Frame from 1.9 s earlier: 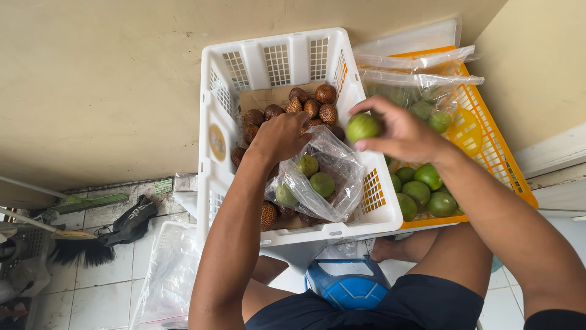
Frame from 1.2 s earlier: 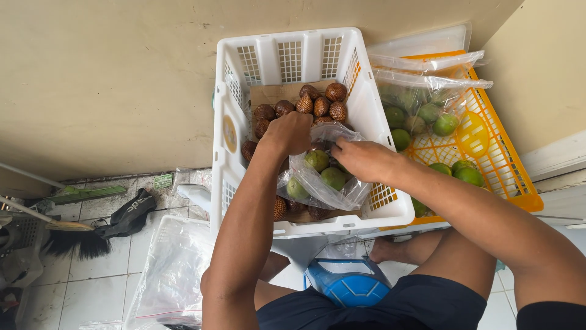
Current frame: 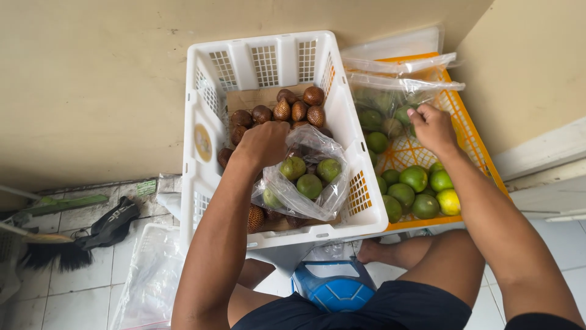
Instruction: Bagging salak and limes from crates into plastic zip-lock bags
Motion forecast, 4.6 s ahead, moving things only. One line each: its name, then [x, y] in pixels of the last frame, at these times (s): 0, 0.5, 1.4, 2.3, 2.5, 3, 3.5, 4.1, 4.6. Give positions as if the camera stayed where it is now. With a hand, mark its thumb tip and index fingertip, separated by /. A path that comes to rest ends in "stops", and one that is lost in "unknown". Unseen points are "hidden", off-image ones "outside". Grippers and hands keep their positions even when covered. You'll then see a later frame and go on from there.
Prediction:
green lime: [376, 142] [376, 142] [375, 143] [408, 107] [354, 130] [283, 169] hidden hidden hidden
green lime: [371, 159] [371, 159] [371, 159] hidden hidden hidden hidden hidden [369, 147]
left hand: [284, 146]/[286, 137] [292, 162]/[285, 146] [291, 163]/[284, 145] [283, 169]/[277, 159] [282, 167]/[280, 158] [276, 156]/[277, 151] [279, 155]/[279, 151] [274, 153]/[269, 151] [270, 152]/[266, 150]
right hand: [411, 114]/[413, 121] [389, 133]/[385, 127] [387, 154]/[369, 142] [407, 112]/[418, 98] [353, 151]/[349, 112] [287, 182]/[277, 163] [315, 145]/[308, 128] [381, 115]/[380, 109] [359, 159]/[361, 145]

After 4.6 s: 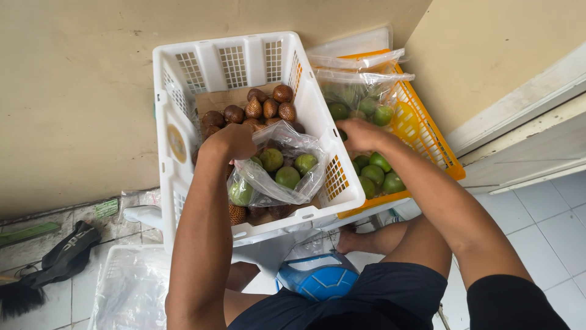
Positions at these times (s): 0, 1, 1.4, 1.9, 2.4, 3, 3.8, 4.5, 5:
clear zip-lock bag of limes: [279, 167] [278, 168] [278, 167] [277, 168] [283, 172] [367, 76] [375, 117] [385, 119] [387, 119]
green lime: [306, 163] [306, 163] [306, 163] [306, 163] [306, 163] [389, 95] hidden hidden hidden
green lime: [342, 135] [431, 150] [428, 156] stops
left hand: [249, 147]/[244, 147] [245, 150]/[249, 147] [246, 149]/[250, 145] [252, 146]/[247, 141] [274, 186]/[240, 178] [342, 79]/[319, 69] [338, 104]/[331, 103] [363, 114]/[346, 116] [356, 110]/[353, 108]
right hand: [334, 147]/[334, 134] [431, 166]/[420, 143] [423, 168]/[419, 148] [397, 145]/[399, 130] [310, 160]/[311, 149] [418, 39]/[439, 19] [408, 92]/[408, 86] [413, 110]/[408, 95] [418, 101]/[417, 96]

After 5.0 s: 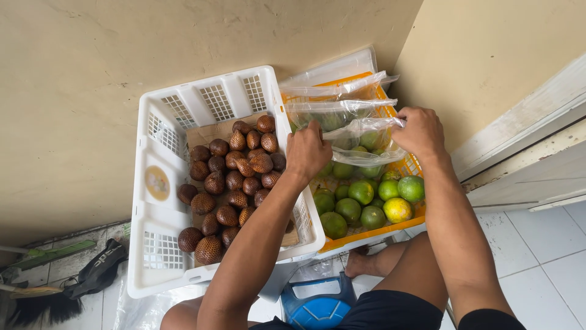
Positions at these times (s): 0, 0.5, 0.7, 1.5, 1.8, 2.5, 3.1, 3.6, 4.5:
clear zip-lock bag of limes: [360, 148] [354, 151] [354, 154] [349, 150] [351, 145] [348, 139] [343, 143] [341, 146] [351, 136]
left hand: [322, 143]/[319, 140] [329, 133]/[323, 129] [336, 141]/[332, 131] [296, 132]/[306, 119] [301, 128]/[298, 124] [311, 118]/[302, 110] [293, 125]/[297, 111] [286, 119]/[285, 111] [306, 113]/[308, 121]
right hand: [396, 126]/[396, 120] [395, 116]/[388, 122] [391, 120]/[386, 126] [393, 133]/[389, 118] [414, 113]/[411, 106] [401, 108]/[393, 100] [396, 129]/[384, 110] [386, 139]/[384, 132] [401, 110]/[403, 91]

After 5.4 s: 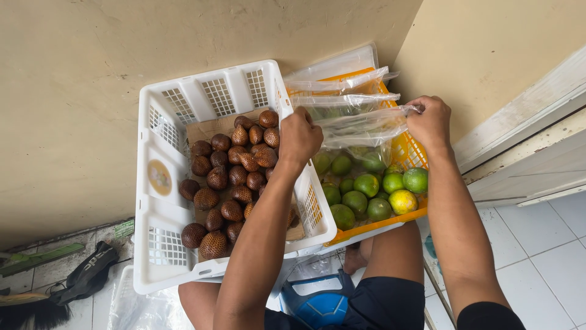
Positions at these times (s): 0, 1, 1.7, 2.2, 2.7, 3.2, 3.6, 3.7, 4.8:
clear zip-lock bag of limes: [357, 138] [364, 124] [356, 136] [368, 133] [379, 144] [364, 145] [378, 143] [378, 144] [382, 146]
left hand: [313, 128]/[309, 124] [328, 102]/[331, 103] [304, 114]/[298, 110] [316, 109]/[314, 105] [338, 129]/[328, 121] [305, 127]/[300, 115] [301, 109]/[296, 113] [309, 106]/[307, 111] [305, 113]/[308, 117]
right hand: [415, 112]/[408, 106] [421, 95]/[412, 90] [425, 115]/[422, 110] [445, 111]/[439, 109] [448, 129]/[449, 125] [450, 122]/[453, 111] [474, 119]/[465, 117] [472, 121]/[468, 117] [489, 125]/[480, 115]

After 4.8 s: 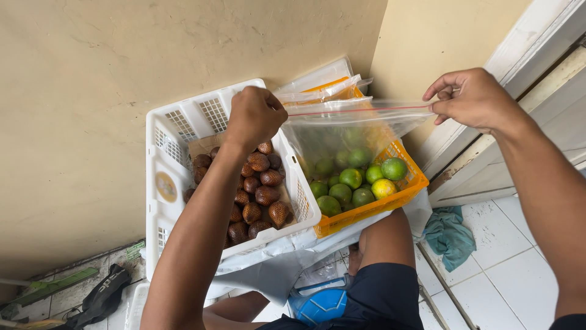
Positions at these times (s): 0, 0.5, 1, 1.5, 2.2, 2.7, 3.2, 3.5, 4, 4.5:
clear zip-lock bag of limes: [346, 135] [345, 125] [348, 123] [352, 116] [348, 113] stops
left hand: [278, 113]/[282, 116] [265, 96]/[269, 97] [277, 89]/[285, 83] [288, 92]/[286, 51] [279, 70]/[279, 74] [275, 71]/[276, 74] [277, 71]/[278, 73] [279, 73]/[280, 75] [274, 79]/[274, 81] [277, 79]/[278, 81]
right hand: [433, 109]/[424, 102] [426, 81]/[429, 73] [445, 73]/[440, 74] [451, 71]/[446, 71] [437, 63]/[446, 61] [435, 76]/[447, 53] [448, 65]/[442, 62] [455, 68]/[441, 70] [471, 50]/[459, 49] [445, 67]/[446, 66]

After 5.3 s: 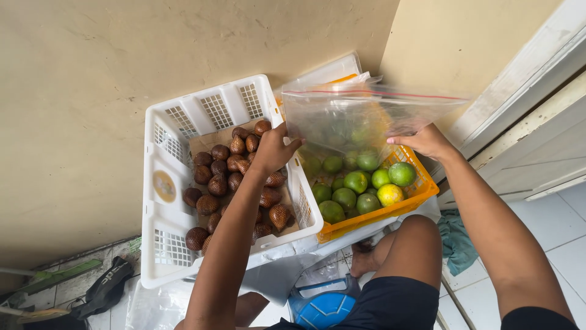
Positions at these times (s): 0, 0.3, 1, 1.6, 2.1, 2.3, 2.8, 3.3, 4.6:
clear zip-lock bag of limes: [350, 128] [351, 140] [351, 132] [337, 119] [338, 125] [339, 121] stops
left hand: [304, 141]/[296, 133] [293, 120]/[297, 119] [293, 110]/[294, 114] [294, 114]/[302, 125] [298, 118]/[298, 121] [293, 114]/[293, 115] [303, 134]/[294, 130] [301, 126]/[303, 126] [287, 104]/[297, 114]
right hand: [389, 142]/[387, 124] [390, 127]/[388, 118] [383, 109]/[382, 109] [385, 104]/[381, 116] [388, 100]/[378, 112] [397, 96]/[385, 104] [379, 125]/[378, 120] [389, 129]/[388, 129] [395, 93]/[387, 102]

